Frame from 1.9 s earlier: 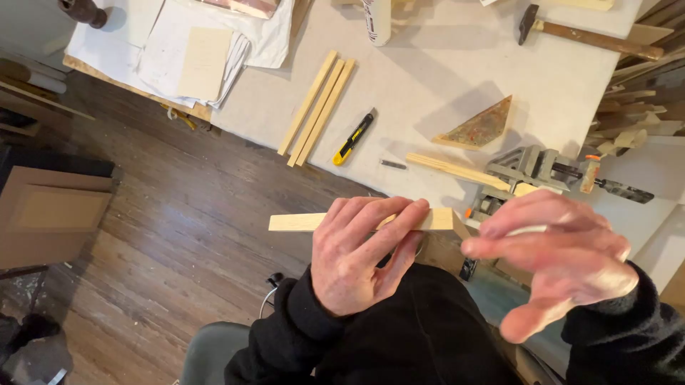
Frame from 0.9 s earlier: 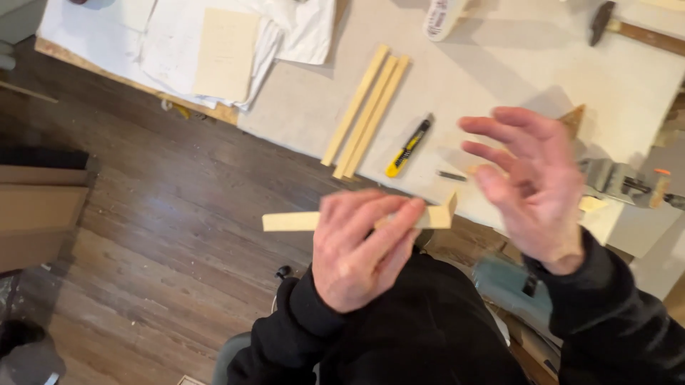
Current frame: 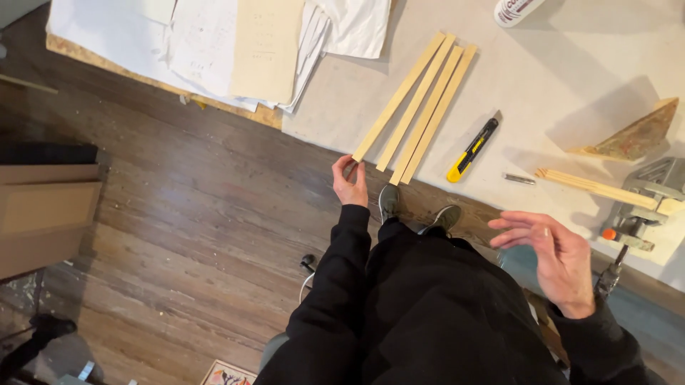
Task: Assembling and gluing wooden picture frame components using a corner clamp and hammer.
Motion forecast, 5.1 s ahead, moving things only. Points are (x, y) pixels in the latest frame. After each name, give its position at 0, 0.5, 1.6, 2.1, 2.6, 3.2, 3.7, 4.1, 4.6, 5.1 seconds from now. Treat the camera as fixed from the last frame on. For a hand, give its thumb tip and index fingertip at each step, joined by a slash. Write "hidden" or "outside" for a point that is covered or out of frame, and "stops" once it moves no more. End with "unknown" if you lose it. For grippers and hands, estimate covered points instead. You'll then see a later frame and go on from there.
L-shaped wooden frame piece: (398, 97) (451, 78) stops
yellow and black utility knife: (472, 150) (472, 150) (497, 144) (610, 229) (655, 223) (671, 220) (647, 232) (659, 234) outside (676, 188)
left hand: (362, 164)/(351, 156) (409, 184)/(399, 152) (515, 162)/(506, 134) (661, 225)/(636, 200) (630, 187)/(657, 170) (640, 184)/(663, 170) (638, 187)/(660, 173) (633, 189)/(659, 173) outside/(684, 198) (515, 193)/(518, 197)
right hand: (535, 224)/(509, 214) (457, 237)/(450, 189) (621, 226)/(600, 235) (667, 205)/(677, 175) (675, 204)/outside (681, 199)/outside (658, 218)/(665, 200) (662, 217)/(669, 201) outside (644, 200)/(624, 198)

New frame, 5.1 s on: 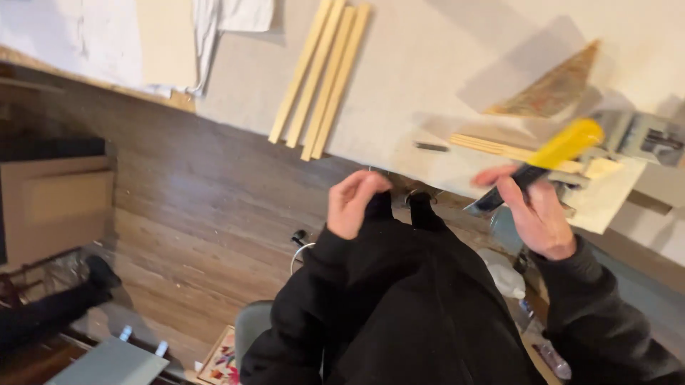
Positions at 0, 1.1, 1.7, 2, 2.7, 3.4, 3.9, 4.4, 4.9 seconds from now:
L-shaped wooden frame piece: (342, 80) (342, 80) (342, 80) (368, 53) (366, 78) (180, 221) (180, 246) (186, 246) (186, 242)
yellow and black utility knife: (537, 166) (391, 141) (380, 130) stops
white glue bottle with brown nozzle: outside outside outside outside (520, 1) (549, 42) (582, 27) (565, 36) (558, 39)
left hand: (374, 179)/(383, 182) (356, 121)/(344, 101) (348, 117)/(347, 107) (353, 120)/(351, 115) (356, 112)/(353, 108) (233, 177)/(234, 163) (333, 183)/(307, 176) (339, 183)/(311, 178) (340, 182)/(312, 175)
right hand: (501, 182)/(486, 179) (407, 135)/(402, 125) (424, 110)/(415, 107) outside (527, 17)/(492, 9) (551, 54)/(591, 10) (573, 56)/(642, 1) (564, 50)/outside (558, 56)/outside

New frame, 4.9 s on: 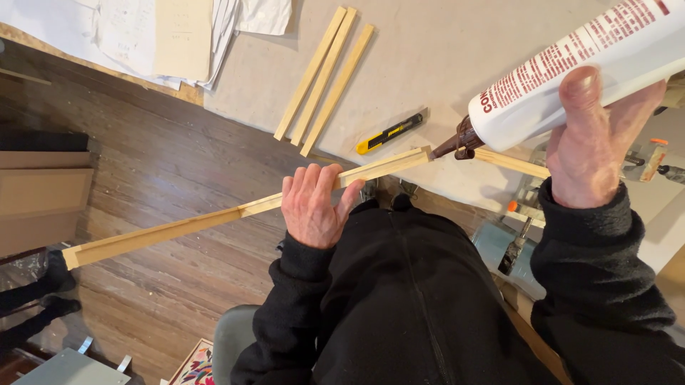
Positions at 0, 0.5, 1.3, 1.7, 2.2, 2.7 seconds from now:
L-shaped wooden frame piece: (246, 211) (247, 209) (340, 178) (380, 175) stops
white glue bottle with brown nozzle: (573, 73) (577, 73) (471, 111) (447, 101) stops
left hand: (363, 181)/(337, 173) (365, 182)/(339, 174) (452, 170)/(452, 141) (462, 171)/(465, 134) (470, 176)/(469, 137) (469, 174)/(467, 133)
right hand: (571, 87)/(618, 32) (575, 84)/(624, 29) (543, 129)/(515, 63) (473, 132)/(508, 71) (466, 122)/(495, 79) (470, 126)/(504, 78)

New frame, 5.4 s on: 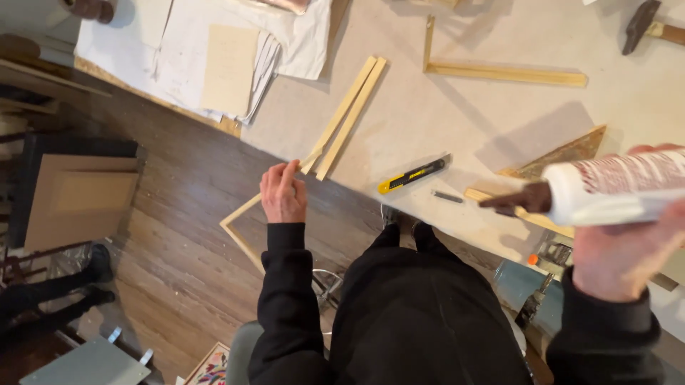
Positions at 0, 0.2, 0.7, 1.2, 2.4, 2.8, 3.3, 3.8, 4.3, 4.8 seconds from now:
L-shaped wooden frame piece: (246, 206) (227, 223) (232, 250) (232, 256) (336, 239) (336, 236) (332, 239) (187, 282) (140, 262) (184, 239)
white glue bottle with brown nozzle: hidden (563, 164) (538, 157) (535, 158) (388, 179) (386, 174) (389, 146) (256, 21) (369, 26) (337, 55)
left hand: (296, 176)/(299, 162) (306, 188)/(313, 172) (366, 223)/(353, 194) (367, 227)/(354, 198) (455, 236)/(454, 222) (457, 235)/(456, 219) (458, 232)/(460, 208) (322, 233)/(317, 218) (292, 225)/(284, 205) (313, 230)/(313, 207)

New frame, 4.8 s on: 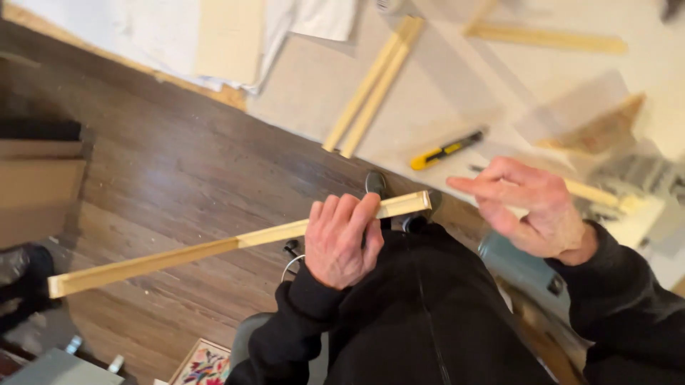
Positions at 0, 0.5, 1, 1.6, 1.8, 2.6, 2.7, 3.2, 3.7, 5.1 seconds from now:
L-shaped wooden frame piece: (244, 241) (327, 242) (346, 266) (346, 271) (346, 270) (352, 272) (351, 271) (364, 280) (446, 272) (404, 250)
left hand: (372, 221)/(375, 195) (447, 249)/(461, 223) (468, 270)/(484, 244) (468, 274)/(486, 247) (471, 273)/(488, 248) (470, 278)/(488, 251) (472, 275)/(489, 250) (461, 281)/(477, 258) (246, 265)/(312, 283) (478, 241)/(531, 225)
right hand: (483, 193)/(459, 178) (547, 266)/(525, 242) (575, 282)/(557, 262) (573, 282)/(554, 265) (572, 282)/(561, 262) (583, 298)/(563, 292) (572, 288)/(558, 276) (625, 280)/(611, 266) (551, 201)/(552, 138) (579, 250)/(570, 231)

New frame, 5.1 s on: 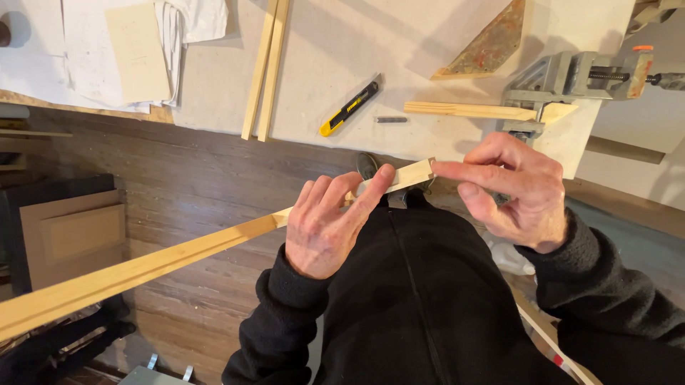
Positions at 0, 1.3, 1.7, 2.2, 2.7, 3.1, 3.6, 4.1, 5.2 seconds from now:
L-shaped wooden frame piece: outside outside outside outside outside outside outside (314, 18) (289, 113)
L-shaped wooden frame piece: (268, 224) (271, 220) (273, 219) (279, 218) (372, 141) (509, 15) outside outside outside
left hand: (363, 197)/(388, 167) (367, 197)/(392, 167) (367, 198)/(395, 167) (375, 196)/(402, 169) (457, 225)/(497, 215) (437, 113)/(451, 101) (382, 3)/outside (367, 74)/(393, 37) (340, 164)/(365, 131)
right hand: (461, 181)/(446, 163) (468, 193)/(454, 173) (466, 201)/(448, 185) (476, 191)/(464, 168) (430, 161)/(423, 97) (552, 61)/outside (584, 15)/outside (578, 18)/outside (525, 173)/(512, 162)

